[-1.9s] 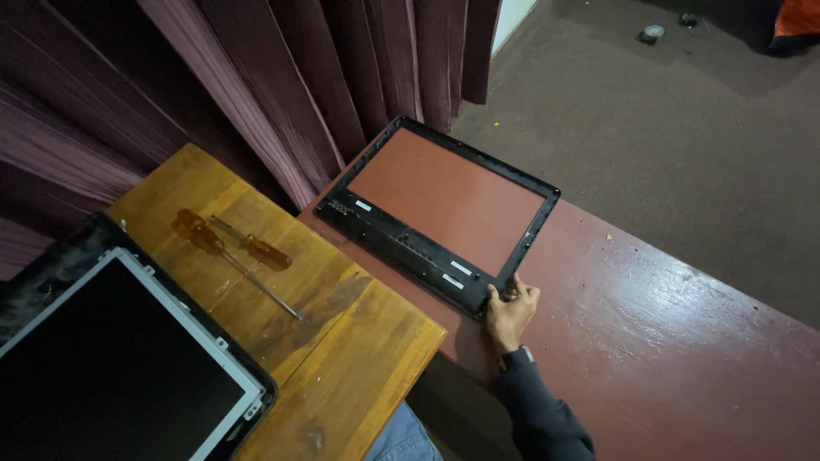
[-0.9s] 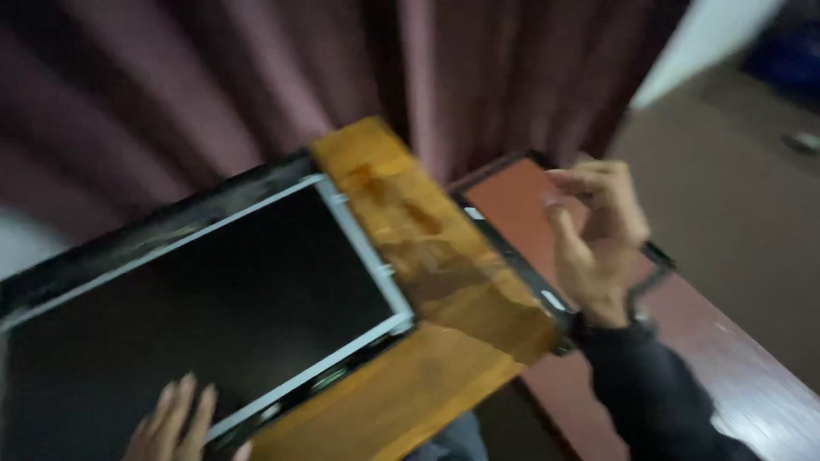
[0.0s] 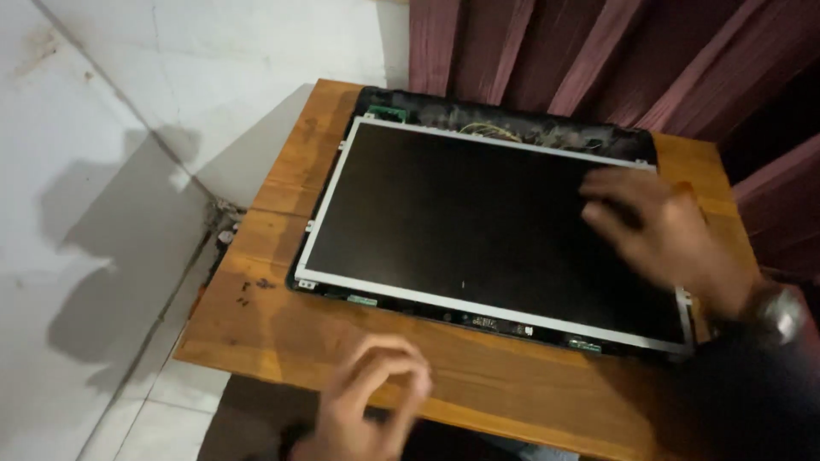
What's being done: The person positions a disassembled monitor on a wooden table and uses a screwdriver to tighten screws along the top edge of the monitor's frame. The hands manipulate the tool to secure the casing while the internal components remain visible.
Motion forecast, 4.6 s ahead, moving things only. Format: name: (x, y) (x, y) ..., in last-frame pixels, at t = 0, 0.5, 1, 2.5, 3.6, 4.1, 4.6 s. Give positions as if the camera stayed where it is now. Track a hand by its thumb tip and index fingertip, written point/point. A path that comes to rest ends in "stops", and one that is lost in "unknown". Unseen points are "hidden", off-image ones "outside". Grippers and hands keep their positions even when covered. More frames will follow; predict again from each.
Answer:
disassembled monitor: (489, 224) (489, 224) (466, 216) (475, 237) (458, 195) (465, 203) (477, 215)
left hand: (429, 381)/(429, 353) (470, 375)/(435, 311) (430, 313)/(461, 354) (489, 62)/(430, 66) (511, 108)/(469, 95) (516, 115)/(481, 113) (440, 87)/(427, 30)
right hand: (586, 216)/(579, 190) (498, 100)/(510, 87) (508, 94)/(509, 103) (547, 353)/(587, 330) (418, 314)/(455, 307) (429, 352)/(456, 373) (699, 279)/(680, 281)

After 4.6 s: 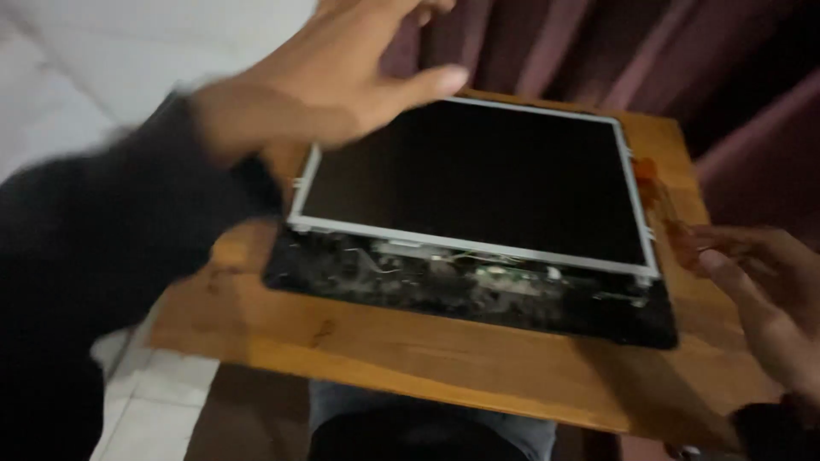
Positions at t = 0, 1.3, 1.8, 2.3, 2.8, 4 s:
left hand: (444, 81)/(431, 28) (232, 266)/(235, 261) (256, 273)/(233, 255) (230, 281)/(228, 257) (239, 276)/(244, 279) (240, 258)/(241, 268)
right hand: (683, 263)/(666, 267) (634, 251)/(646, 221) (638, 247)/(651, 218) (638, 251)/(649, 220) (636, 256)/(648, 223) (642, 251)/(652, 220)

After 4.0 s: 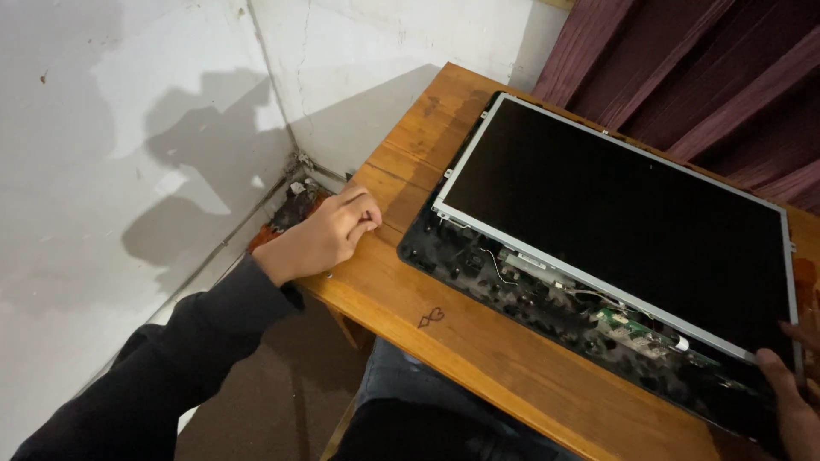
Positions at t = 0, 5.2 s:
left hand: (374, 219)/(371, 229) (459, 105)/(457, 107)

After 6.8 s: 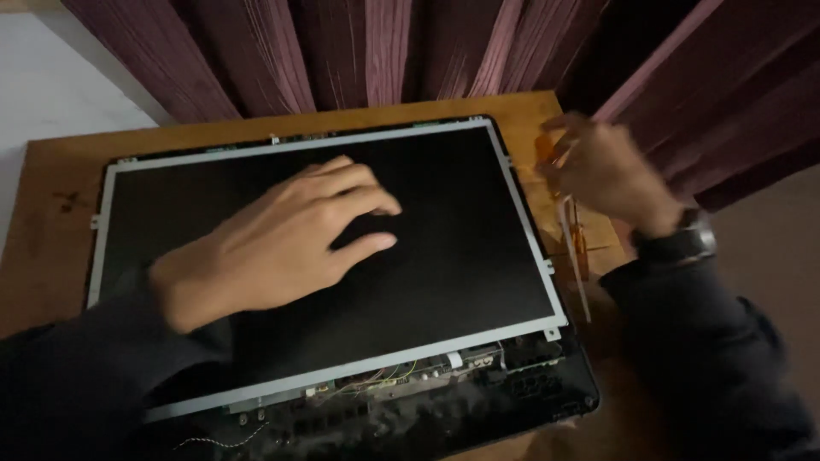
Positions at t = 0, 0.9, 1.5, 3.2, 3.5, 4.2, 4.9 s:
long orange-handled screwdriver: (565, 218) outside outside hidden outside outside outside
left hand: (389, 241)/(399, 210) (487, 105)/(485, 108) (486, 100)/(484, 110) (492, 101)/(491, 110) stops
right hand: (545, 171)/(547, 149) outside outside unknown

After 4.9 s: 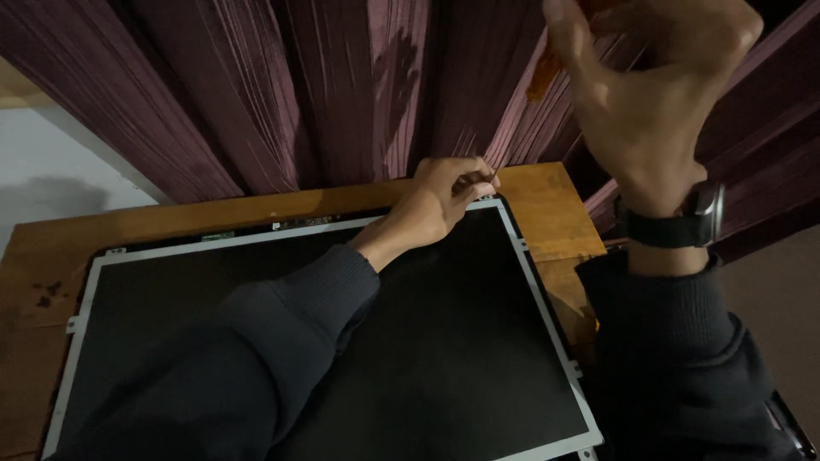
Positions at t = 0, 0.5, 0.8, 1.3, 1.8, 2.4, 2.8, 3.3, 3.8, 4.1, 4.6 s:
long orange-handled screwdriver: (536, 96) (539, 97) (541, 96) (545, 96) (547, 92) (543, 96) (543, 95) (544, 96) (554, 91) (554, 93) (560, 89)
right hand: outside/(633, 12) outside unknown

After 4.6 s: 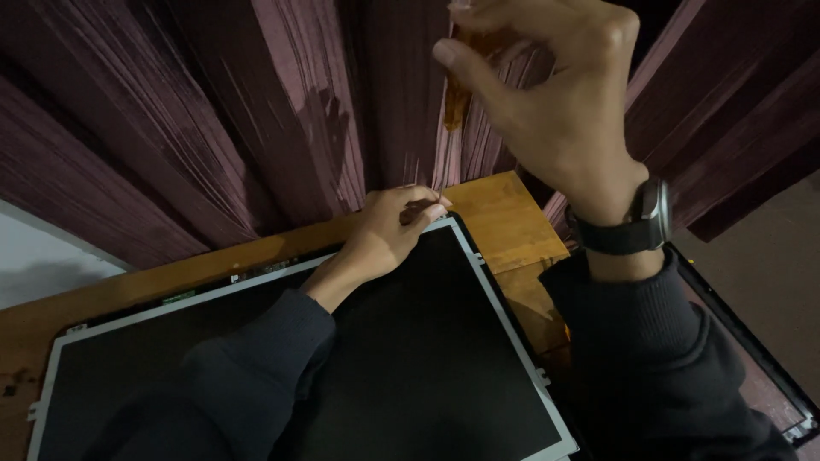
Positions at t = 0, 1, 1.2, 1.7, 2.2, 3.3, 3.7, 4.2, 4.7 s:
right hand: (441, 40)/(463, 24) (459, 38)/(460, 27) (461, 37)/(461, 25) (441, 47)/(448, 27) (450, 44)/(445, 22) (447, 40)/(450, 29) (453, 41)/(453, 7) (437, 50)/(449, 32) (436, 45)/(442, 30)

